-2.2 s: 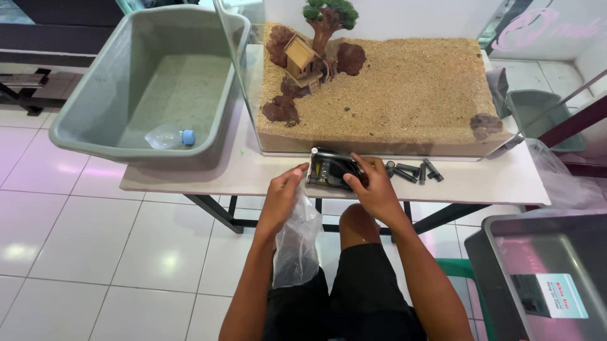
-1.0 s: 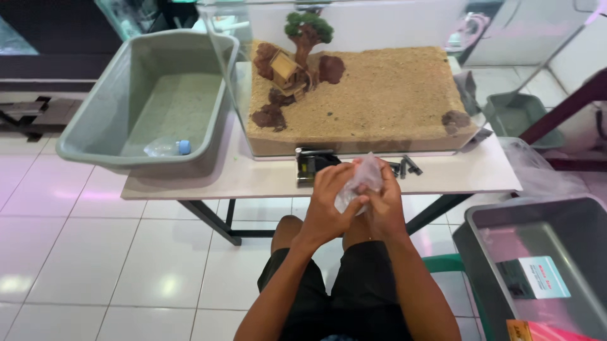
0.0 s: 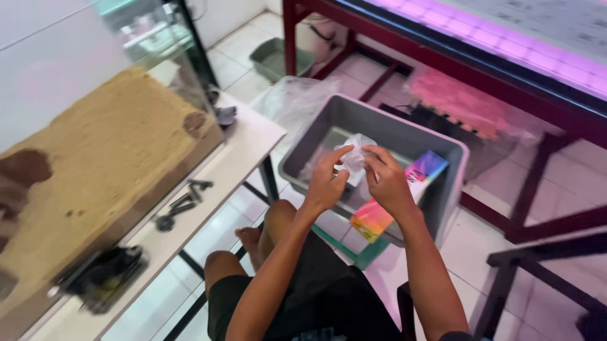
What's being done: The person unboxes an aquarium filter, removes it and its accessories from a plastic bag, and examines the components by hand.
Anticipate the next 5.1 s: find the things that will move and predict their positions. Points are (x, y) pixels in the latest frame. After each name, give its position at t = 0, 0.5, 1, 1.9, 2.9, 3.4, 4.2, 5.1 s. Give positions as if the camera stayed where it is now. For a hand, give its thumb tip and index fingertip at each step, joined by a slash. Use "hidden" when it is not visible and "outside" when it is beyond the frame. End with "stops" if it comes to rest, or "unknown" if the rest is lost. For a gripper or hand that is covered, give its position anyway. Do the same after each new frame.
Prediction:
clear plastic bag: (355, 156) (379, 173) (371, 172) stops
dark aquarium filter with cord: (102, 278) (102, 278) (102, 278) (102, 278) (99, 276) (94, 275) (99, 282) (93, 316)
white filter lid: hidden hidden hidden hidden (72, 305) (70, 307) (59, 296) (46, 317)
left hand: (343, 174)/(352, 147) (373, 181)/(376, 158) (325, 160)/(320, 139) (86, 282)/(21, 303) (114, 285)/(52, 288) (110, 293)/(40, 288) (78, 306)/(34, 294) (48, 323)/(61, 287)
right hand: (365, 165)/(361, 161) (387, 186)/(397, 157) (330, 185)/(343, 145) (139, 277)/(116, 246) (126, 279)/(106, 248) (133, 277)/(123, 237) (141, 290)/(137, 254) (101, 319)/(79, 286)

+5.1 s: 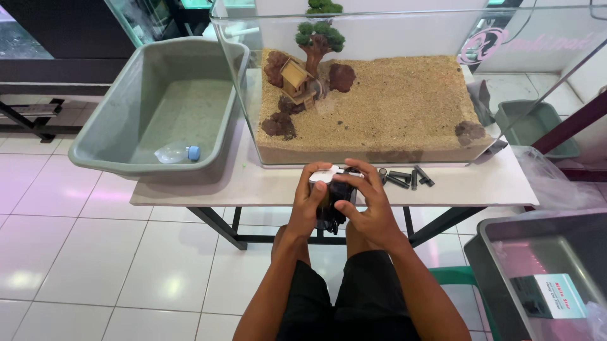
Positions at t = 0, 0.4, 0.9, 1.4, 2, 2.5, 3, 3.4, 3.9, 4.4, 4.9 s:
dark aquarium filter with cord: (331, 197) (326, 195) (322, 186) (316, 170) (309, 169) (300, 168) (281, 162) (294, 173) (316, 182) (305, 172) (308, 143)
white filter lid: (323, 175) (318, 171) (310, 163) (297, 155) (290, 151) (280, 144) (262, 138) (280, 149) (304, 158) (284, 153) (295, 133)
left hand: (321, 179)/(329, 164) (301, 170)/(322, 160) (297, 164)/(312, 154) (293, 159)/(295, 139) (281, 156)/(289, 136) (264, 156)/(277, 135) (238, 148)/(260, 124) (256, 157)/(282, 136) (283, 168)/(308, 142) (268, 170)/(278, 135) (308, 158)/(278, 118)
right hand: (335, 204)/(339, 174) (342, 206)/(358, 163) (330, 205)/(353, 158) (328, 193)/(341, 160) (320, 191)/(327, 161) (329, 189)/(335, 164) (337, 180)/(349, 158) (338, 172)/(346, 156) (324, 189)/(335, 144) (338, 173)/(340, 146) (350, 169)/(345, 150)

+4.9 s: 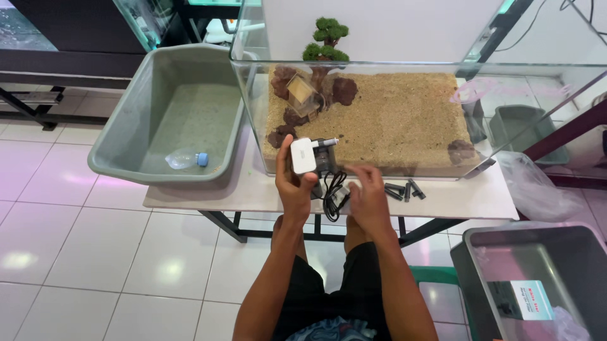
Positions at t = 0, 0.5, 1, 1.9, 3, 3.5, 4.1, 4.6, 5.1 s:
dark aquarium filter with cord: (314, 166) (319, 179) (315, 180) (314, 179) (321, 185) (325, 187) (323, 190) (317, 186) (316, 187)
white filter lid: (303, 155) (323, 172) (318, 174) (365, 196) (363, 200) hidden hidden hidden hidden
yellow filter sponge: hidden hidden hidden (312, 180) (320, 186) (325, 189) (322, 195) (335, 181) (340, 178)
left hand: (315, 181)/(287, 138) (345, 193)/(308, 152) (338, 196)/(305, 157) (331, 194)/(299, 158) (337, 203)/(307, 163) (339, 206)/(312, 163) (345, 208)/(323, 166) (338, 203)/(310, 162) (337, 206)/(310, 163)
right hand: (350, 182)/(347, 165) (333, 171)/(341, 171) (327, 172)/(330, 179) (366, 201)/(374, 202) (366, 205)/(371, 204) (341, 190)/(339, 183) (330, 191)/(335, 189) (346, 181)/(346, 184) (342, 185)/(352, 167)

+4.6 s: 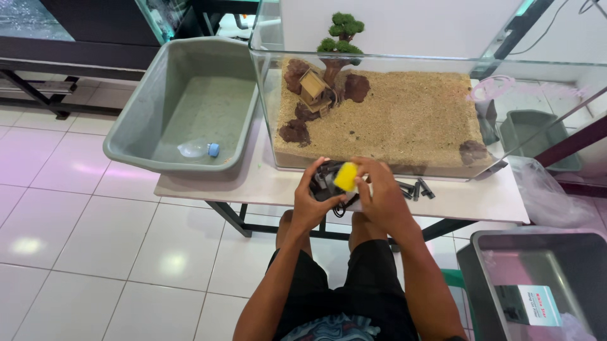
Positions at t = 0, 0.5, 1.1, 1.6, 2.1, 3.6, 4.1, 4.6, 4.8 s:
yellow filter sponge: (346, 176) (351, 173) (364, 176) (357, 173) (355, 173) (338, 192) stops
left hand: (348, 198)/(322, 157) (348, 201)/(321, 158) (346, 200)/(321, 158) (346, 199)/(320, 157) (347, 200)/(321, 157) (355, 213)/(340, 168) (352, 211)/(335, 166) (354, 213)/(335, 166) (350, 209)/(332, 164)
right hand: (358, 176)/(357, 179) (353, 180)/(364, 163) (346, 184)/(354, 161) (346, 193)/(350, 162) (349, 190)/(351, 161) (345, 203)/(351, 198) (353, 206)/(342, 202) (357, 211)/(330, 197) (344, 203)/(332, 194)

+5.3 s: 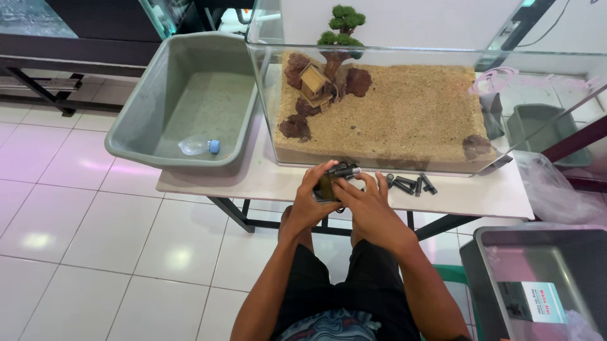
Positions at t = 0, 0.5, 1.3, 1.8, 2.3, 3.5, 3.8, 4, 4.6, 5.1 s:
white filter lid: hidden hidden (375, 194) (377, 197) (366, 187) (342, 186) (339, 185) (337, 185) (332, 179) (330, 175)
left hand: (351, 205)/(332, 160) (349, 200)/(329, 156) (345, 202)/(323, 156) (345, 201)/(323, 156) (348, 203)/(327, 156) (349, 209)/(333, 163) (347, 210)/(330, 162) (346, 208)/(330, 162) (344, 201)/(329, 175) (346, 197)/(327, 169)
right hand: (353, 208)/(328, 185) (342, 199)/(330, 182) (381, 210)/(380, 197) (388, 200)/(389, 195) (369, 198)/(373, 162) (341, 207)/(344, 164) (339, 207)/(339, 165) (339, 205)/(338, 167) (342, 198)/(339, 167) (341, 199)/(344, 164)

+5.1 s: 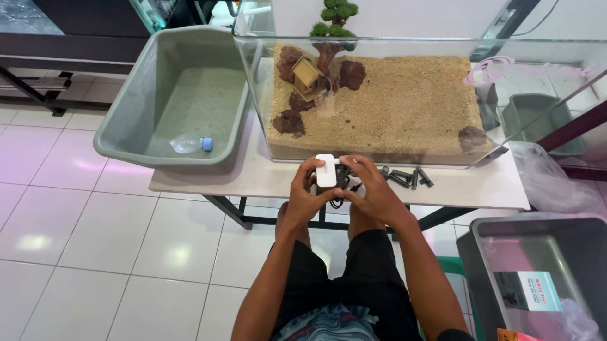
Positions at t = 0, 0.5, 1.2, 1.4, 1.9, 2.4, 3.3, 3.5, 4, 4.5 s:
dark aquarium filter with cord: (332, 176) (338, 172) (332, 167) (330, 167) (336, 167) (342, 169) (328, 165) (325, 166) (323, 166) (313, 165)
white filter lid: (325, 170) (333, 166) (323, 159) (321, 161) (328, 160) (334, 161) (318, 159) (315, 161) (313, 163) (302, 160)
short dark plastic tube: (398, 180) (398, 180) (398, 180) (398, 180) (398, 180) (398, 180) (398, 180) (398, 180) (394, 186) (381, 192)
left hand: (343, 193)/(323, 165) (350, 185)/(331, 157) (341, 179)/(321, 153) (344, 183)/(320, 154) (353, 184)/(326, 153) (357, 184)/(332, 154) (346, 177)/(315, 151) (343, 176)/(312, 155) (342, 176)/(309, 155) (333, 173)/(298, 152)
right hand: (338, 194)/(339, 159) (392, 173)/(389, 156) (389, 179)/(387, 163) (387, 180)/(384, 165) (419, 178)/(406, 168) (417, 179)/(414, 173) (410, 177)/(404, 173) (409, 175)/(406, 169) (392, 192)/(397, 187) (371, 196)/(374, 189)

